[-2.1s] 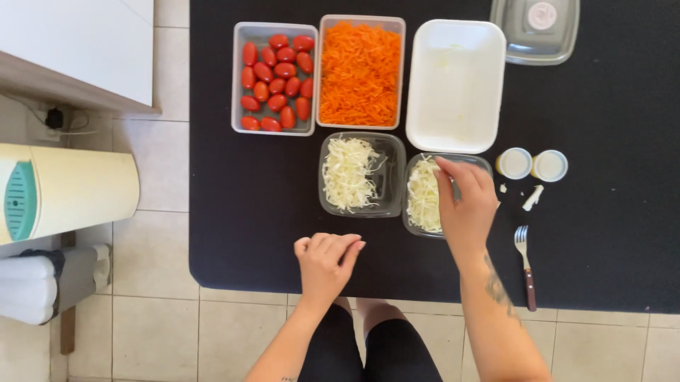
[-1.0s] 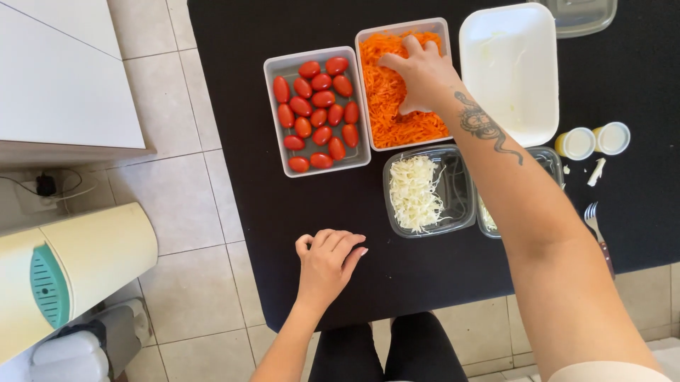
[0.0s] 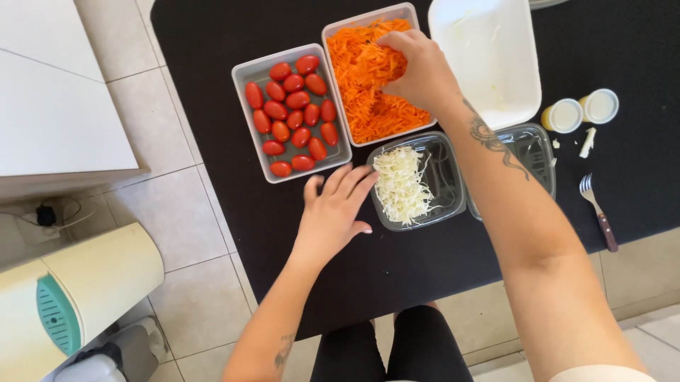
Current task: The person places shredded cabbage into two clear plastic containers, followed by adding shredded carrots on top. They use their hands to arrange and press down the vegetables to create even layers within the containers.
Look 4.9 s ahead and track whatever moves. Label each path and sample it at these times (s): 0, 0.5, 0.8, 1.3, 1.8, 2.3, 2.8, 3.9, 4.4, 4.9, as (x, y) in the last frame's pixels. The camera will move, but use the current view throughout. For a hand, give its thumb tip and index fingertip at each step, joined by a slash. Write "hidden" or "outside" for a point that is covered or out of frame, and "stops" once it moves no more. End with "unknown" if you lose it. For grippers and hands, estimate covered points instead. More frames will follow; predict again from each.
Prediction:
handful of shredded carrot: (380, 62) (386, 61) (395, 52) (446, 111) (426, 160) (425, 165) (428, 162) (455, 176) (443, 174) (438, 187)
left hand: (364, 230)/(373, 175) (381, 191)/(408, 175) (385, 181)/(403, 175) (396, 171)/(398, 180) (391, 176)/(398, 182) (391, 173)/(394, 182) (377, 189)/(396, 183) (438, 161)/(434, 161) (425, 189)/(428, 183) (399, 217)/(406, 209)
right hand: (385, 86)/(380, 44) (384, 84)/(384, 41) (388, 77)/(396, 34) (416, 137)/(440, 89) (421, 180)/(434, 150) (418, 185)/(438, 140) (420, 184)/(434, 151) (447, 212)/(428, 201) (438, 199)/(434, 191) (405, 121)/(376, 101)

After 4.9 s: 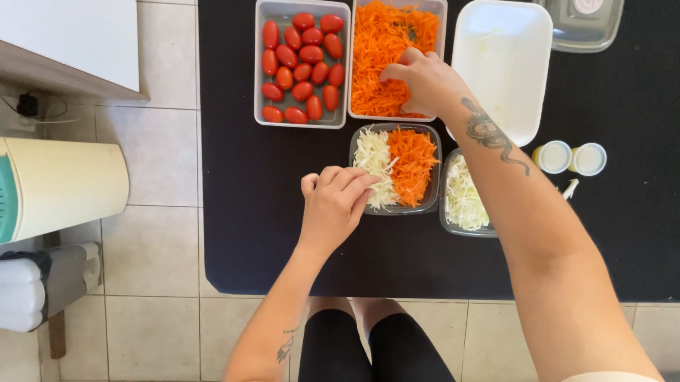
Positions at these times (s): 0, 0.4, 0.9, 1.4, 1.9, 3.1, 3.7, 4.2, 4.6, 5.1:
handful of shredded carrot: hidden (411, 80) (412, 74) (434, 63) (410, 183) (411, 185) hidden hidden hidden hidden
left hand: (368, 187)/(377, 181) (357, 197)/(365, 192) (393, 196)/(399, 194) (409, 217)/(406, 195) (393, 201)/(391, 186) (401, 206)/(400, 198) (413, 156)/(414, 156) (390, 187)/(389, 179) (403, 181)/(400, 179) (407, 177)/(407, 173)
right hand: (405, 109)/(384, 79) (413, 82)/(400, 80) (414, 86)/(401, 62) (426, 76)/(426, 55) (418, 194)/(404, 169) (427, 207)/(410, 197) (428, 196)/(414, 186) (424, 177)/(423, 164) (440, 167)/(450, 167) (430, 195)/(432, 185)

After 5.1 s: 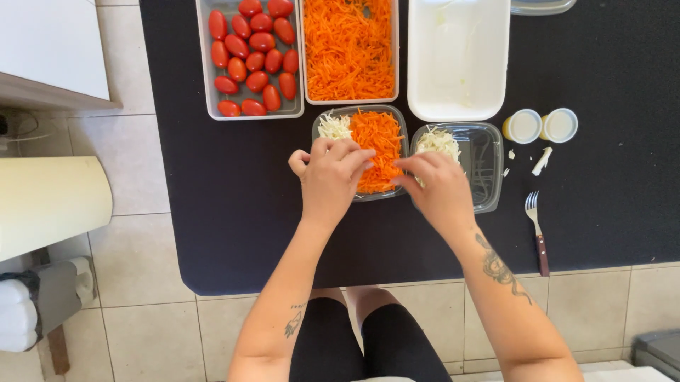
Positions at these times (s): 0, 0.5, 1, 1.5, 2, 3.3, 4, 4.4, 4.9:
handful of shredded carrot: hidden hidden hidden hidden hidden (329, 45) (381, 17) (491, 135) (475, 142)
left hand: (367, 160)/(367, 156) (374, 161)/(374, 152) (365, 132)/(360, 127) (369, 139)/(366, 138) (363, 141)/(360, 136) (325, 111)/(315, 99) (345, 118)/(347, 105) (414, 204)/(449, 159) (429, 200)/(445, 159)
right hand: (395, 177)/(395, 166) (387, 165)/(384, 155) (380, 141)/(381, 136) (388, 153)/(386, 142) (400, 118)/(393, 106) (331, 65)/(329, 24) (365, 39)/(376, 3) (469, 149)/(490, 117) (461, 155)/(494, 130)

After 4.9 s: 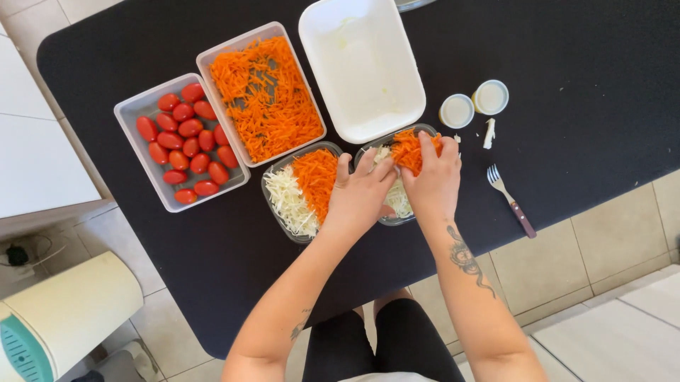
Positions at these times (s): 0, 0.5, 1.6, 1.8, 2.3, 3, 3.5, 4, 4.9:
handful of shredded carrot: hidden hidden hidden (253, 138) (262, 140) (255, 96) (417, 156) (426, 176) (429, 175)
left hand: (390, 218)/(390, 177) (404, 179)/(403, 164) (262, 188)/(245, 166) (263, 190)/(249, 168) (266, 191)/(249, 168) (264, 192)/(242, 171) (373, 200)/(359, 172) (411, 194)/(411, 169) (419, 175)/(418, 178)
right hand: (405, 165)/(424, 135) (416, 165)/(420, 147) (229, 101)/(212, 87) (263, 146)/(255, 124) (278, 144)/(258, 125) (253, 116)/(254, 84) (402, 171)/(409, 136) (416, 188)/(431, 156) (436, 201)/(428, 187)

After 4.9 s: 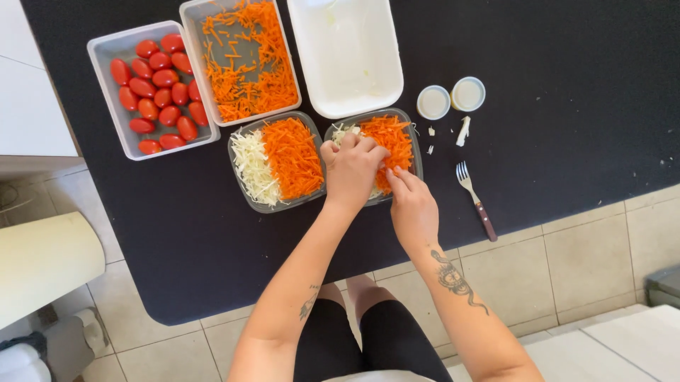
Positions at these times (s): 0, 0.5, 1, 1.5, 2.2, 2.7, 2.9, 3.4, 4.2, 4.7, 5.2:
left hand: (381, 157)/(379, 160) (373, 153)/(370, 149) (368, 149)/(365, 145) (364, 145)/(364, 136) (375, 146)/(378, 140) (377, 144)/(375, 141) (385, 148)/(385, 139) (382, 127)/(380, 119) (367, 181)/(366, 179) (200, 128)/(200, 122) (200, 114)/(200, 119)
right hand: (397, 189)/(390, 172) (393, 147)/(382, 138) (384, 142)/(387, 131) (389, 149)/(380, 123) (395, 151)/(395, 147) (381, 161)/(384, 159) (394, 161)/(393, 156) (410, 138)/(402, 129) (395, 168)/(384, 157) (230, 52)/(213, 44) (219, 88)/(220, 85)

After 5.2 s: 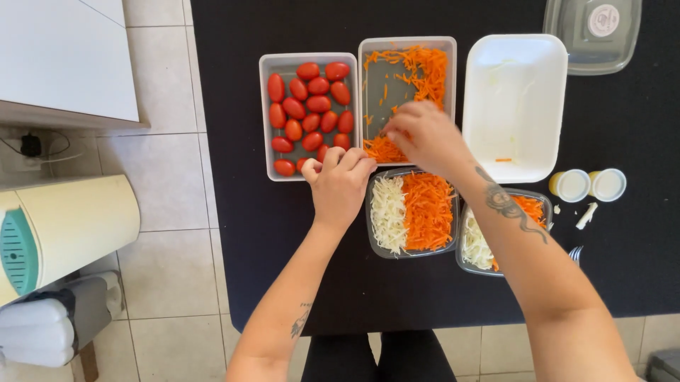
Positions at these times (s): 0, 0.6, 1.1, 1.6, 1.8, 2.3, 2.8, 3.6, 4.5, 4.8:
handful of shredded carrot: (384, 147) (381, 136) (458, 150) (532, 259) (538, 265) (535, 267) hidden hidden hidden hidden
left hand: (370, 161)/(368, 164) (370, 171)/(366, 162) (408, 207)/(406, 201) (519, 267)/(525, 256) (524, 265)/(529, 254) (529, 270)/(531, 266) (533, 252)/(531, 246) (534, 246)/(542, 228) (532, 268)/(536, 265) (526, 277)/(532, 271)
right hand: (390, 135)/(390, 131) (382, 142)/(379, 126) (451, 152)/(458, 146) (528, 258)/(533, 250) (530, 272)/(548, 254) (537, 273)/(538, 266) (552, 240)/(551, 236) (563, 245)/(569, 228) (552, 277)/(547, 271) (557, 278)/(557, 271)

